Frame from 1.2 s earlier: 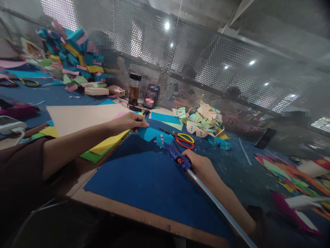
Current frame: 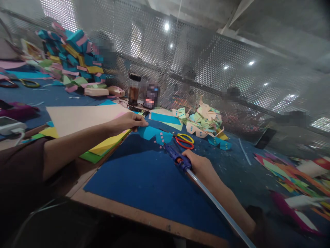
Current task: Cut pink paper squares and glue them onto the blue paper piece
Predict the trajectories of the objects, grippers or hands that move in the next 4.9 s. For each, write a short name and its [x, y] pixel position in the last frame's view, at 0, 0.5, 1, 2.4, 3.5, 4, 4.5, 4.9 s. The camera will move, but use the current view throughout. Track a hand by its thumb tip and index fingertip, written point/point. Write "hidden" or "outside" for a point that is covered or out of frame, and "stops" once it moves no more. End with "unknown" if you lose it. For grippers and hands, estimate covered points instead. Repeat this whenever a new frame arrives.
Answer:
dark blue hot glue gun: [178, 158] [178, 158] [178, 159] [182, 155] [183, 151] stops
right hand: [183, 165]/[181, 161] [183, 165]/[181, 161] [181, 165]/[180, 161] [183, 163]/[182, 157] [180, 157]/[183, 154] stops

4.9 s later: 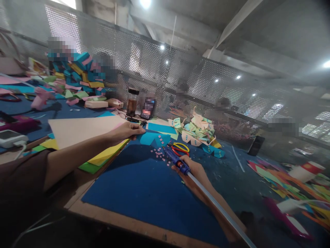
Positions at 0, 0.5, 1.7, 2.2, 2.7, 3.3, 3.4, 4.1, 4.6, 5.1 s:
blue paper piece: [154, 140] [158, 142] [161, 145] stops
dark blue hot glue gun: [177, 161] [174, 161] [163, 159] stops
left hand: [147, 131]/[142, 136] [148, 137]/[147, 136] [149, 140]/[148, 140] stops
right hand: [175, 167]/[177, 164] [174, 168]/[174, 165] [167, 167]/[164, 162] stops

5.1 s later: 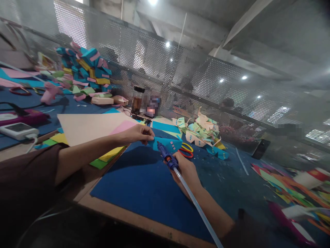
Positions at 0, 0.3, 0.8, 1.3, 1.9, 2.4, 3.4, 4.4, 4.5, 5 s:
blue paper piece: [168, 144] [168, 144] [166, 142] [160, 130] stops
dark blue hot glue gun: [169, 158] [168, 157] [170, 155] [175, 154] [170, 153] [172, 153] [170, 153] [170, 153] [171, 152] [177, 155]
left hand: [156, 140]/[154, 140] [156, 140]/[154, 140] [155, 138]/[153, 138] [150, 129]/[148, 128] stops
right hand: [172, 165]/[171, 161] [171, 165]/[172, 162] [171, 164]/[172, 161] [169, 160]/[172, 168] [166, 160]/[167, 163] [167, 160]/[169, 165] [166, 160]/[167, 163] [165, 160]/[166, 161] [166, 159]/[167, 162] [172, 163]/[175, 168]

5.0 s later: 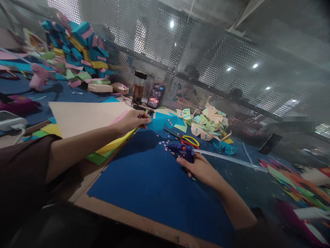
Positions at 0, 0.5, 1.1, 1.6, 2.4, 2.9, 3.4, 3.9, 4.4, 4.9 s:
blue paper piece: [164, 122] [164, 122] [165, 122] [167, 130] [172, 138] [170, 136] [166, 129] stops
dark blue hot glue gun: [182, 149] [183, 150] [189, 151] [185, 149] [177, 150] [185, 149] [202, 160] [201, 162] [201, 162] [204, 159]
left hand: [153, 121]/[151, 121] [152, 121]/[152, 121] [153, 121]/[151, 122] [158, 127]/[154, 127] [162, 134]/[159, 135] [161, 132]/[158, 132] [158, 127]/[155, 127] stops
right hand: [177, 159]/[180, 163] [179, 161]/[182, 166] [184, 159]/[185, 161] [178, 157]/[185, 161] [176, 158]/[182, 161] [179, 155]/[183, 159] [197, 170]/[200, 175] [198, 173]/[202, 180] [197, 172]/[202, 180] [197, 169]/[197, 171]

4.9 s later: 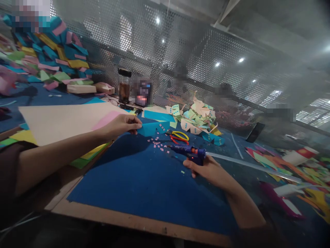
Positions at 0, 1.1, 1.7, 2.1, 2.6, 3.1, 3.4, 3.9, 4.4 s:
blue paper piece: [154, 128] [159, 136] stops
dark blue hot glue gun: [191, 152] [171, 145] [171, 146] [170, 146] [169, 148] stops
left hand: [144, 127]/[142, 127] [146, 134]/[147, 134] [147, 135]/[148, 135] [146, 134]/[147, 135] [146, 134]/[147, 135] [146, 134]/[147, 135] [147, 134]/[147, 135] [146, 134]/[146, 135] [145, 132]/[146, 132]
right hand: [184, 162]/[186, 164] [163, 153]/[167, 158] [163, 153]/[168, 158] [165, 154]/[171, 156] [166, 155]/[171, 155] [166, 155]/[170, 155] [167, 157]/[170, 155] [167, 157]/[170, 154] [166, 157]/[171, 158]

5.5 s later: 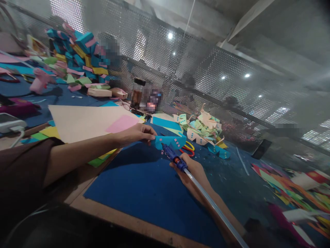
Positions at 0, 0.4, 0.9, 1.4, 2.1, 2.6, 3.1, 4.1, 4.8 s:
blue paper piece: [170, 142] [170, 142] [170, 142] [170, 142] [167, 140] [165, 134] [166, 135] [167, 139] [168, 144]
dark blue hot glue gun: [175, 158] [175, 158] [175, 158] [175, 158] [188, 154] [195, 165] [194, 165] [192, 163] [176, 163]
left hand: [157, 139]/[156, 139] [157, 139]/[156, 139] [157, 138]/[157, 139] [156, 139]/[156, 139] [155, 137]/[155, 137] [155, 132]/[153, 132] [155, 133]/[153, 132] [156, 136]/[155, 136] [156, 139]/[156, 139]
right hand: [175, 165]/[179, 165] [175, 166]/[180, 166] [176, 166]/[180, 166] [177, 168]/[181, 166] [180, 161]/[181, 165] [192, 172]/[194, 178] [191, 173]/[194, 179] [186, 169]/[189, 171] [184, 169]/[179, 162]

